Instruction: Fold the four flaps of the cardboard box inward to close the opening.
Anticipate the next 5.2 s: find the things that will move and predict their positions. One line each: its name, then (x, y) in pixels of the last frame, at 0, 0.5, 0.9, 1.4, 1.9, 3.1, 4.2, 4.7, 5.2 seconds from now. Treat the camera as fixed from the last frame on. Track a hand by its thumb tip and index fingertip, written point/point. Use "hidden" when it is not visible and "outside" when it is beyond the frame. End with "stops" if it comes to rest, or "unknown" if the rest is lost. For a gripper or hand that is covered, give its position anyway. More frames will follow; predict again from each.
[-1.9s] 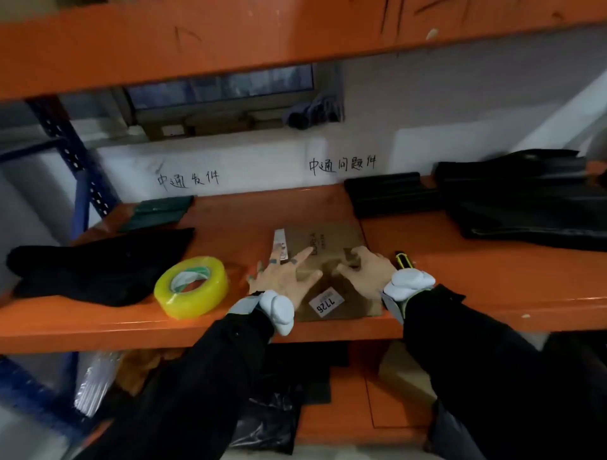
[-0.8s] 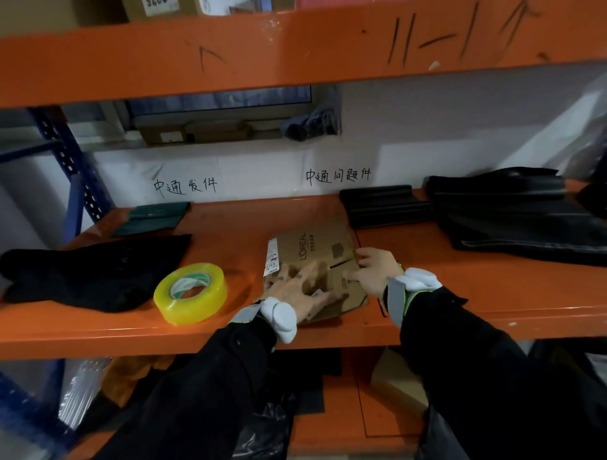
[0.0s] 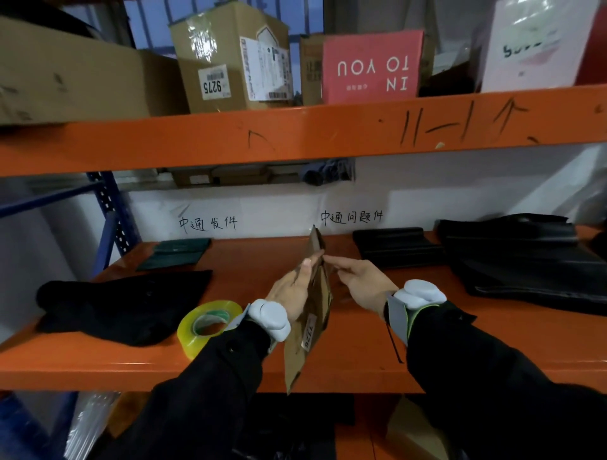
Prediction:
small brown cardboard box: (311, 302) (296, 302) stops
left hand: (309, 258)/(323, 250) (272, 245)/(276, 246) (273, 248)/(272, 263) (281, 257)/(270, 272) (281, 267)/(263, 278) (288, 281)/(288, 253) (283, 292)/(288, 249) stops
right hand: (341, 269)/(324, 255) (323, 264)/(321, 254) (324, 252)/(318, 237) (322, 249)/(313, 245) (320, 254)/(315, 238) (308, 274)/(314, 237) (296, 262)/(313, 254) (311, 253)/(328, 222) (305, 247)/(315, 221)

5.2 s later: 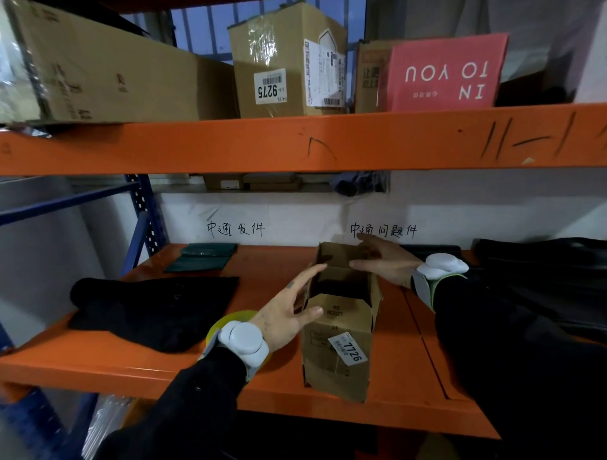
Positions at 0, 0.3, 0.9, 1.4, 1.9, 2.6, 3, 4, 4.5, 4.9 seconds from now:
small brown cardboard box: (340, 321) (340, 321) (342, 326) (342, 327) (342, 329) (342, 332) (340, 336) (344, 338) stops
left hand: (323, 308)/(327, 263) (320, 309)/(328, 268) (317, 311)/(319, 256) (319, 310)/(317, 260) (326, 301)/(306, 278) (350, 306)/(343, 268) (329, 281)/(337, 274) (334, 286)/(350, 289) (339, 313)/(346, 300) (348, 326)/(357, 308)
right hand: (347, 263)/(356, 234) (366, 268)/(357, 241) (361, 246)/(363, 241) (358, 235)/(358, 244) (347, 241)/(355, 241) (356, 240)/(357, 238) (357, 261)/(357, 259) (348, 294)/(350, 275) (354, 291)/(350, 289) (363, 303)/(355, 290)

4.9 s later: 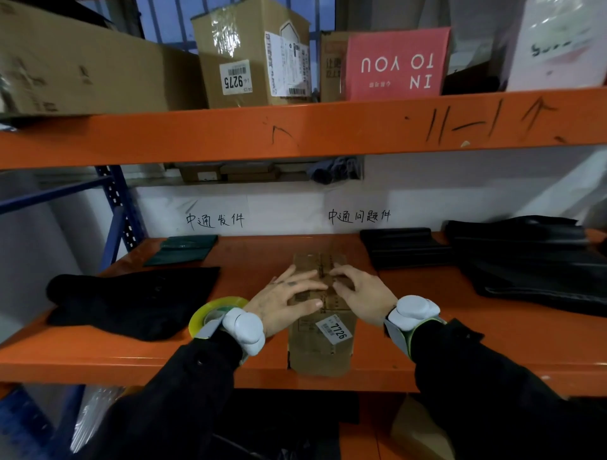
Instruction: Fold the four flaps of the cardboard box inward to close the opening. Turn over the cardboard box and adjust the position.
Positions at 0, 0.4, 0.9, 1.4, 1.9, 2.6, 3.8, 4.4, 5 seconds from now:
small brown cardboard box: (322, 315) (322, 316) (319, 316) (320, 312) (320, 295) (317, 301) (332, 325) (327, 323) (318, 326)
left hand: (321, 302)/(329, 286) (323, 307)/(332, 288) (320, 307)/(328, 288) (324, 300)/(326, 280) (307, 251)/(310, 244) (298, 241)/(303, 224) (300, 279)/(307, 302) (304, 258)/(306, 255) (292, 275)/(290, 250)
right hand: (335, 281)/(328, 270) (326, 294)/(329, 270) (325, 324)/(329, 271) (323, 325)/(326, 268) (326, 266)/(335, 241) (340, 245)/(345, 247) (346, 258)/(337, 288) (336, 266)/(340, 284) (339, 267)/(339, 250)

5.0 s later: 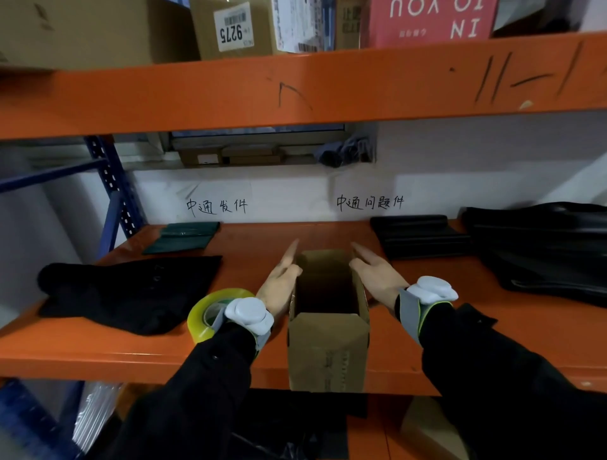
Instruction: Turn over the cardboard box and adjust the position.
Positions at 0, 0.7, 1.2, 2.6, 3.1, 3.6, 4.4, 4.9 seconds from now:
left hand: (299, 266)/(297, 238) (297, 262)/(314, 265) (324, 297)/(305, 256) (303, 314)/(295, 259) (340, 297)/(311, 262) (308, 283)/(317, 284) (320, 286)/(329, 284) (332, 282)/(329, 276)
right hand: (351, 258)/(351, 239) (348, 260)/(338, 274) (349, 250)/(340, 275) (336, 253)/(338, 281) (342, 247)/(337, 277) (347, 258)/(345, 248) (328, 292)/(337, 267) (334, 286)/(339, 264)

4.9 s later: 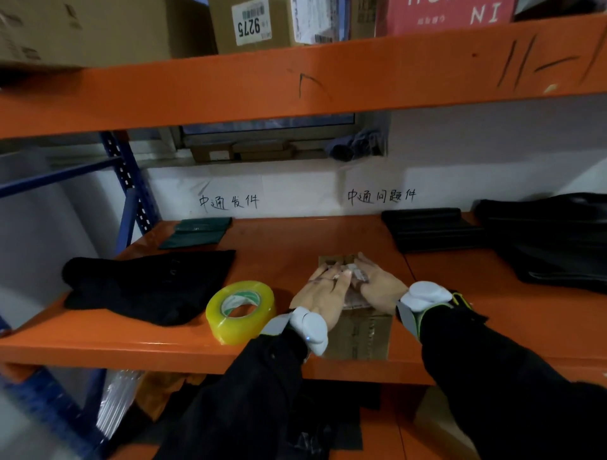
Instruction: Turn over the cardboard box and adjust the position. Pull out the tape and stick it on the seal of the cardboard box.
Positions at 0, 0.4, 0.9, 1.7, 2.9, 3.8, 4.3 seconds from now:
yellow packing tape roll: (241, 312) (241, 312) (241, 312) (241, 312) (246, 296) (264, 277) (278, 290)
left hand: (348, 273)/(344, 268) (343, 274)/(344, 261) (341, 279)/(338, 258) (292, 279)/(287, 272) (256, 265)/(241, 253) (262, 273)/(239, 244) (279, 284)/(258, 230)
right hand: (349, 277)/(354, 257) (353, 269)/(349, 253) (349, 271)/(346, 256) (336, 287)/(341, 270) (339, 283)/(341, 269) (342, 286)/(340, 275) (345, 282)/(347, 272)

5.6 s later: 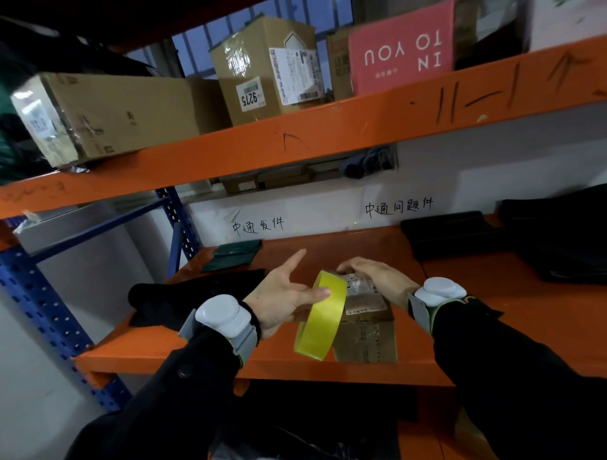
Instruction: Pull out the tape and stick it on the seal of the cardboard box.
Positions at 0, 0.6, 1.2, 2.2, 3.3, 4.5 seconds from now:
yellow packing tape roll: (320, 316) (323, 313) (317, 323) (308, 332) (360, 366) (355, 372)
left hand: (332, 294)/(307, 247) (338, 296)/(314, 249) (328, 280)/(305, 262) (331, 299)/(314, 290) (358, 298)/(343, 300) (361, 305)/(352, 301)
right hand: (352, 259)/(335, 270) (346, 278)/(343, 280) (338, 280)/(340, 285) (336, 282)/(338, 287) (358, 277)/(361, 279) (348, 290)/(354, 286)

